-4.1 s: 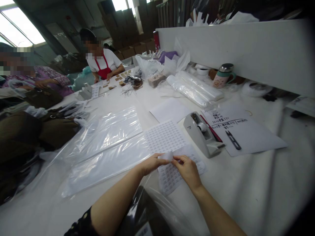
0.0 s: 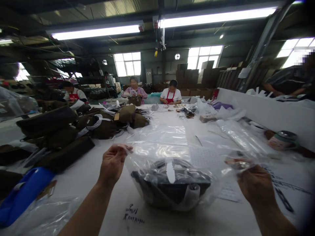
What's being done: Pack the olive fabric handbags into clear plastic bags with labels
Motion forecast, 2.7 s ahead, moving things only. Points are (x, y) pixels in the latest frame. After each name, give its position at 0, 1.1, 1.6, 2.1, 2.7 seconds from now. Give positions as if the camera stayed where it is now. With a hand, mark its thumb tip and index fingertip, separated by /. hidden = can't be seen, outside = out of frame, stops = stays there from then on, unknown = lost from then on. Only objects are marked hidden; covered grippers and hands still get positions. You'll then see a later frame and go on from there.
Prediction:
olive fabric handbag: (171, 186) (156, 186) (153, 184) (155, 191) (155, 162)
clear plastic bag: (175, 174) (158, 177) (156, 175) (159, 177) (161, 172)
left hand: (124, 148)/(124, 149) (106, 159)/(110, 159) (92, 151)/(92, 152) (99, 159)/(104, 161) (114, 184)/(119, 190)

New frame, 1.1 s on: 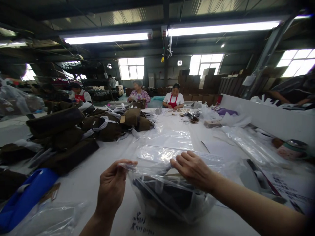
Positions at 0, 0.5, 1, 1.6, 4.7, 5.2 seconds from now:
olive fabric handbag: (170, 193) (172, 189) (167, 198) (164, 167) hidden (167, 184)
clear plastic bag: (171, 184) (174, 179) (170, 184) (170, 179) hidden (169, 197)
strip of clear tape: hidden hidden hidden hidden (281, 194) (274, 189)
left hand: (126, 163)/(128, 163) (111, 154)/(110, 154) (115, 162)/(119, 164) (128, 189)/(131, 195) unknown
right hand: (178, 166)/(172, 162) (245, 170)/(239, 153) (228, 150)/(227, 152) (220, 174)/(222, 180) (285, 191)/(289, 191) (280, 203)/(278, 192)

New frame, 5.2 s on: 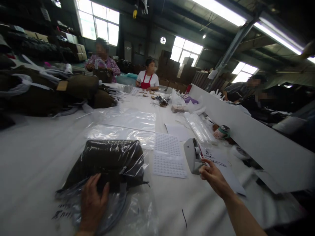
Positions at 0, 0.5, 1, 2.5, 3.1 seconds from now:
olive fabric handbag: (108, 167) (103, 174) (111, 169) (108, 193) (99, 197)
clear plastic bag: (108, 180) (101, 189) (107, 184) (102, 206) (93, 211)
strip of clear tape: (200, 161) (94, 183) hidden hidden hidden
left hand: (108, 186)/(101, 175) (102, 190)/(92, 181) (103, 191)/(102, 179) (100, 221)/(96, 200) (97, 224)/(81, 206)
right hand: (200, 170)/(202, 162) (98, 191)/(95, 179) (132, 157)/(129, 148) (128, 215)/(137, 197) (86, 202)/(92, 194)

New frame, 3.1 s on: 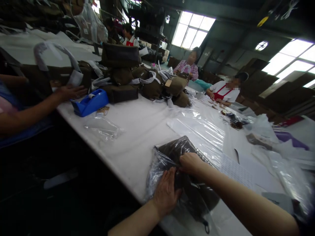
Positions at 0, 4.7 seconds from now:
left hand: (179, 190)/(176, 170) (199, 143)/(194, 146)
right hand: (178, 170)/(182, 168) (206, 159)/(202, 157)

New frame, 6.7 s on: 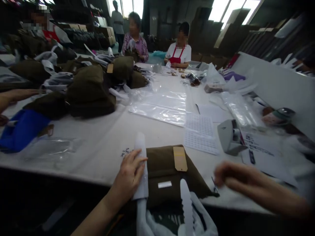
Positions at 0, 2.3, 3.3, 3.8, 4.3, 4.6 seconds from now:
olive fabric handbag: (167, 174) (168, 148) (156, 149) (157, 146) (154, 133) (154, 133)
clear plastic bag: hidden hidden hidden hidden (159, 110) (161, 103)
left hand: (143, 164)/(145, 159) (140, 128)/(138, 122) (153, 145)/(153, 132) (147, 138)/(149, 127) (147, 109)/(146, 109) (145, 96)/(143, 95)
right hand: (220, 183)/(211, 178) (177, 136)/(177, 139) (159, 144)/(159, 134) (167, 139)/(167, 128) (167, 117)/(167, 115) (165, 125)/(166, 120)

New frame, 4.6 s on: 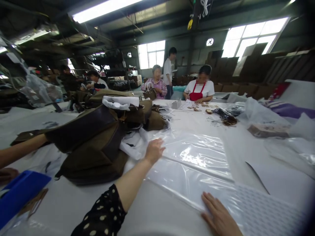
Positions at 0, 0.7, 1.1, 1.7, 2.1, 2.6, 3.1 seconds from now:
clear plastic bag: (190, 167) (170, 170) (174, 177) (176, 188) (186, 197) (200, 211) (191, 219)
left hand: (164, 152)/(162, 149) (164, 188)/(165, 183) (159, 175)/(160, 177) (163, 221)/(161, 223) outside/(202, 228) (160, 215)/(157, 215) (160, 208)/(162, 189)
right hand: (201, 214)/(200, 198) (181, 187)/(177, 190) (185, 200)/(178, 189) (225, 211)/(221, 220) outside/(203, 229) outside outside

